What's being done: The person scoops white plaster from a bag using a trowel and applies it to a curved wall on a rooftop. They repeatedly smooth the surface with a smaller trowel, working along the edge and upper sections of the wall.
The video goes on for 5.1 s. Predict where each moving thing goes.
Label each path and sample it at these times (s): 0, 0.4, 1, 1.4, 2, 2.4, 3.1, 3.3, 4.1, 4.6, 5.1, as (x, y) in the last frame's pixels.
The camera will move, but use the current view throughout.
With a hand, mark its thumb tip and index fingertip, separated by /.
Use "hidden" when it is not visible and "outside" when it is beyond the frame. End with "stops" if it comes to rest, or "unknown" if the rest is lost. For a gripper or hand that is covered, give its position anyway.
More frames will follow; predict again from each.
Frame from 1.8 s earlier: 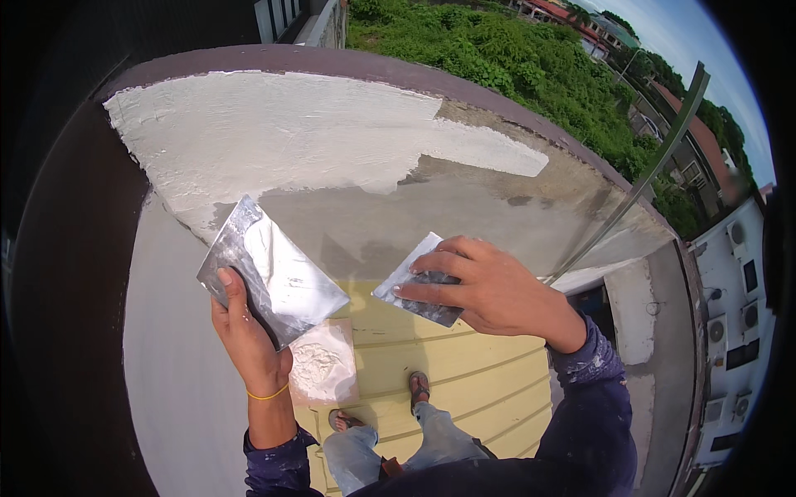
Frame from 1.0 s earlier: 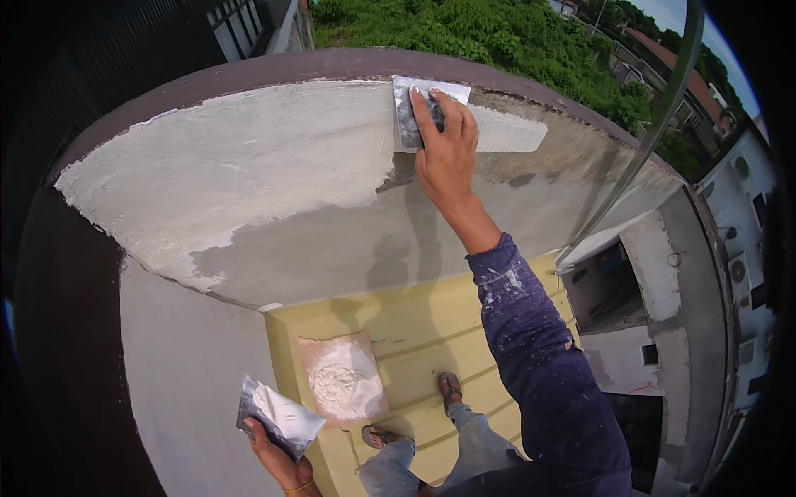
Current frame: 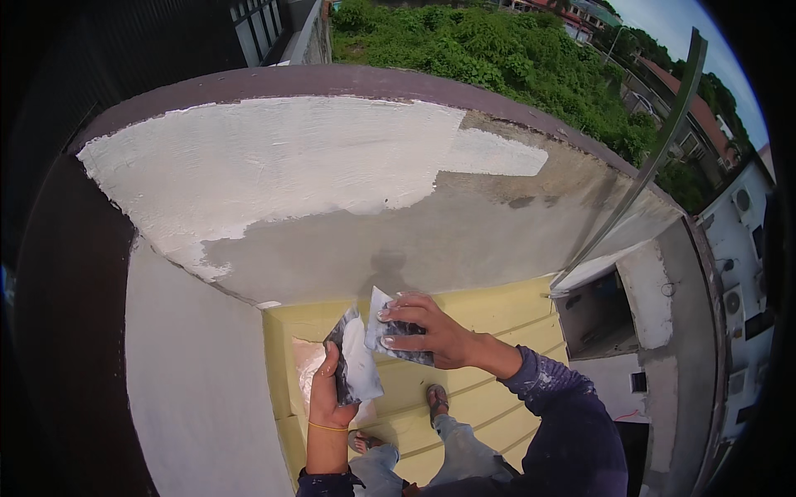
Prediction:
large metal plastering blade: (352, 358) (300, 377) (301, 424) (342, 371) (352, 371) (227, 289) (292, 404) (294, 402) (306, 419) (397, 342) (353, 384)
small metal plastering blade: (398, 327) (443, 178) (394, 213) (417, 287) (471, 309) (433, 286) (475, 143) (476, 143) (441, 202) (446, 355) (491, 189)
left hand: (323, 343)/(347, 335) (275, 365)/(300, 347) (280, 418)/(298, 402) (312, 363)/(337, 350) (307, 353)/(342, 339) (175, 306)/(204, 282) (260, 403)/(275, 393) (263, 401)/(278, 392) (279, 414)/(289, 406) (366, 326)/(394, 323) (321, 367)/(346, 355)
right hand: (416, 337)/(383, 336) (450, 205)/(425, 175) (405, 224)/(381, 211) (417, 318)/(409, 281) (502, 338)/(436, 338) (457, 304)/(427, 276) (473, 166)/(465, 129) (473, 164)/(466, 128) (443, 210)/(428, 197) (448, 365)/(428, 362) (494, 219)/(479, 181)

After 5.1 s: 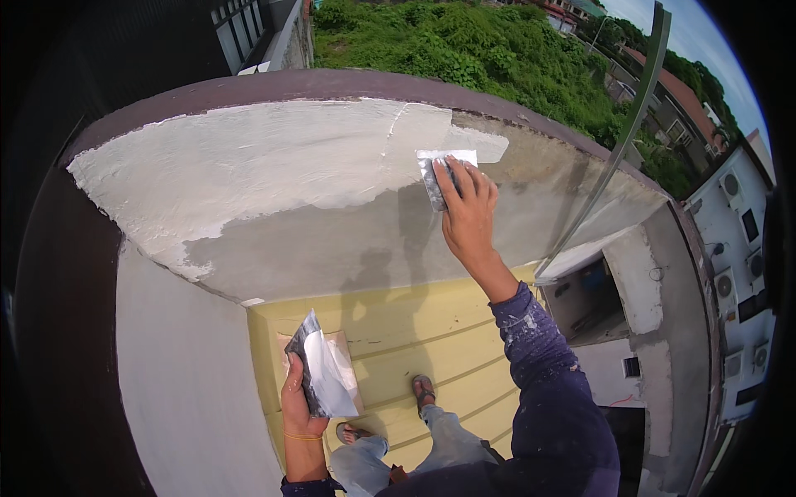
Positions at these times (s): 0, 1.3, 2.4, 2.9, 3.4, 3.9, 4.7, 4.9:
large metal plastering blade: (321, 369) (334, 356) (277, 384) (286, 420) (283, 443) (322, 448) (325, 422) (315, 431)
small metal plastering blade: (446, 176) (393, 284) (318, 394) (265, 353) (368, 393) (347, 363) (330, 409) (345, 398)
left hand: (290, 352)/(314, 341) (310, 345)/(335, 338) (242, 383)/(266, 362) (252, 411)/(273, 397) (273, 446)/(279, 440) (311, 452)/(314, 442) (309, 423)/(320, 416) (300, 429)/(309, 423)
right hand: (453, 206)/(433, 170) (398, 306)/(379, 283) (322, 392)/(287, 381) (247, 327)/(252, 348) (367, 393)/(365, 389) (352, 369)/(344, 360) (344, 412)/(321, 413) (360, 396)/(339, 403)

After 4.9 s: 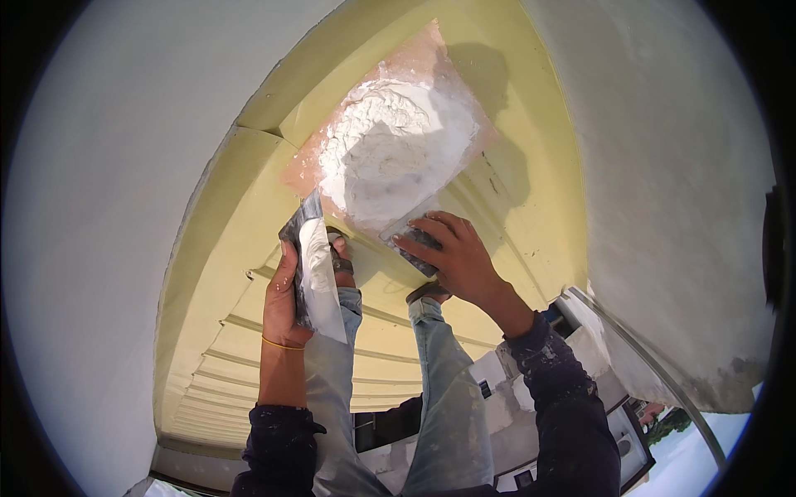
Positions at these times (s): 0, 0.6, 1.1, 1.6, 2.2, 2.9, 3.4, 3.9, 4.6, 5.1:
large metal plastering blade: (313, 268) (286, 292) (351, 270) (575, 375) hidden hidden hidden outside hidden hidden
small metal plastering blade: (415, 240) (439, 192) (479, 203) (613, 402) hidden hidden hidden (739, 328) hidden hidden
left hand: (284, 235)/(315, 236) (254, 273)/(278, 262) (320, 240)/(348, 237) (593, 343)/(586, 299) unknown
right hand: (436, 263)/(401, 242) (451, 201)/(426, 190) (487, 218)/(475, 193) (565, 423)/(595, 460) unknown

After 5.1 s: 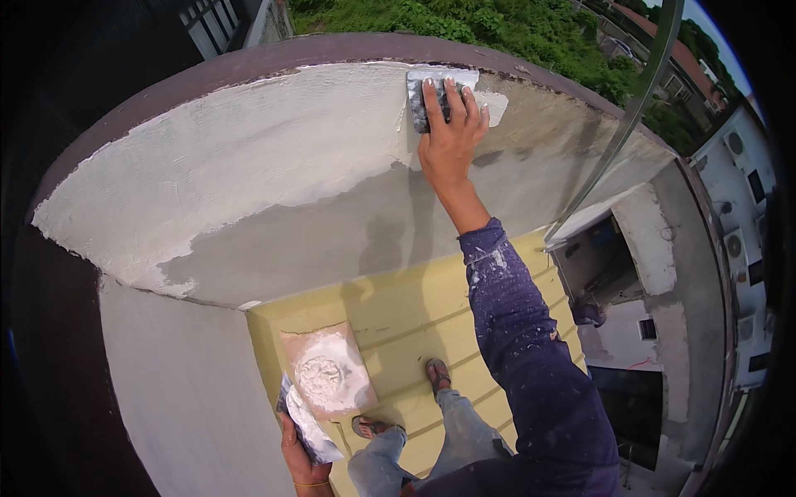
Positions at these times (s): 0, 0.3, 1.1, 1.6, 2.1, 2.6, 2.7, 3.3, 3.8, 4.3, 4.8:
large metal plastering blade: (306, 421) (307, 421) (309, 422) (314, 412) (386, 377) (311, 362) (321, 348) (294, 386) (295, 403) (299, 411) (406, 315)
small metal plastering blade: (439, 98) (420, 180) (432, 122) (419, 213) (466, 351) (491, 381) (431, 368) (486, 108) (481, 101) (449, 186) (447, 321)
right hand: (438, 133)/(423, 88) (427, 196)/(409, 175) (433, 155)/(418, 109) (426, 231)/(409, 206) (487, 377)/(434, 394) (513, 417)/(441, 423) (482, 401)/(414, 409) (492, 138)/(478, 97) (479, 132)/(473, 87) (457, 201)/(438, 186) (458, 339)/(427, 339)

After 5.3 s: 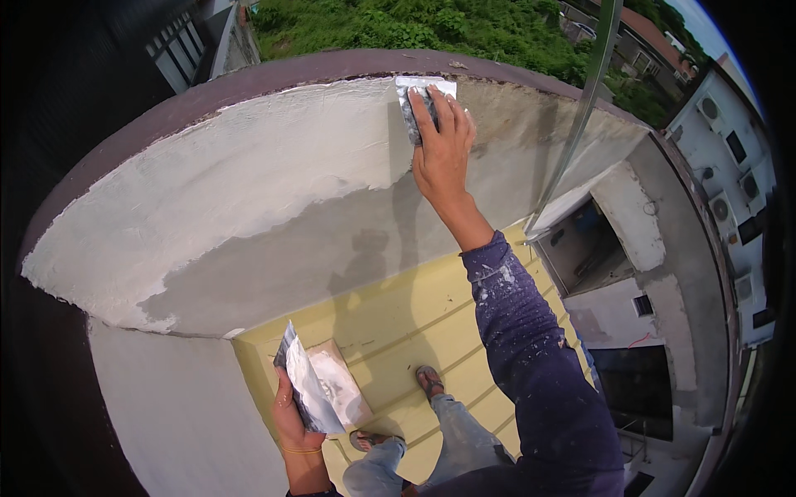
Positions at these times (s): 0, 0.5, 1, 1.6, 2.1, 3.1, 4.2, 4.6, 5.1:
large metal plastering blade: (306, 383) (295, 424) (335, 362) (299, 385) (286, 429) (356, 349) (325, 391) (348, 435) (337, 441)
small metal plastering blade: (425, 107) (383, 180) (391, 283) (445, 134) (412, 176) (499, 287) (419, 424) (445, 394) (443, 424)
left hand: (272, 367)/(296, 365) (270, 414)/(286, 396) (306, 353)/(333, 339) (269, 370)/(294, 377) (265, 417)/(279, 401) (310, 325)/(352, 307) (271, 382)/(306, 353) (304, 414)/(350, 394) (266, 420)/(321, 394)
right hand: (428, 144)/(410, 99) (392, 195)/(365, 184) (403, 306)/(374, 291) (455, 161)/(437, 125) (425, 188)/(399, 178) (508, 317)/(481, 294) (406, 452)/(392, 423) (459, 356)/(443, 345) (435, 381)/(427, 384)

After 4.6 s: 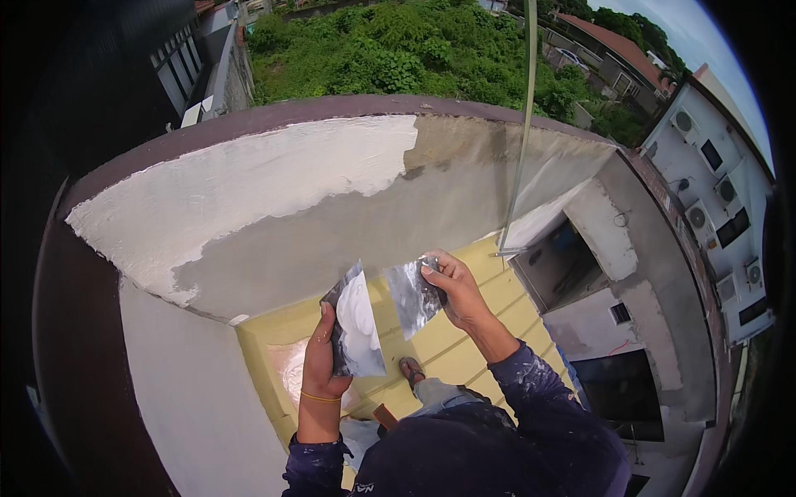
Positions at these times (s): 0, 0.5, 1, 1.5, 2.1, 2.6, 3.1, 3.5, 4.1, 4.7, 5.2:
large metal plastering blade: (353, 323) (348, 317) (343, 327) (335, 312) (338, 260) (317, 269) (315, 321) (317, 323) (336, 303) (321, 307) (308, 344)
small metal plastering blade: (415, 294) (417, 328) (378, 276) (375, 322) (412, 247) (433, 152) (424, 129) (422, 140) (408, 212) (423, 142) (405, 169)
left hand: (327, 304)/(356, 294) (306, 296)/(339, 289) (310, 320)/(326, 327) (307, 292)/(336, 284) (320, 245)/(334, 243) (296, 259)/(304, 257) (296, 313)/(306, 309) (300, 316)/(312, 312) (321, 291)/(332, 290) (303, 296)/(314, 293) (294, 340)/(308, 332)
right hand: (422, 266)/(412, 261) (409, 291)/(405, 300) (398, 247)/(393, 228) (382, 368)/(361, 366) (427, 291)/(389, 272) (438, 171)/(425, 144) (424, 149)/(420, 119) (421, 161)/(414, 133) (417, 230)/(402, 212) (427, 165)/(416, 139) (412, 180)/(394, 170)

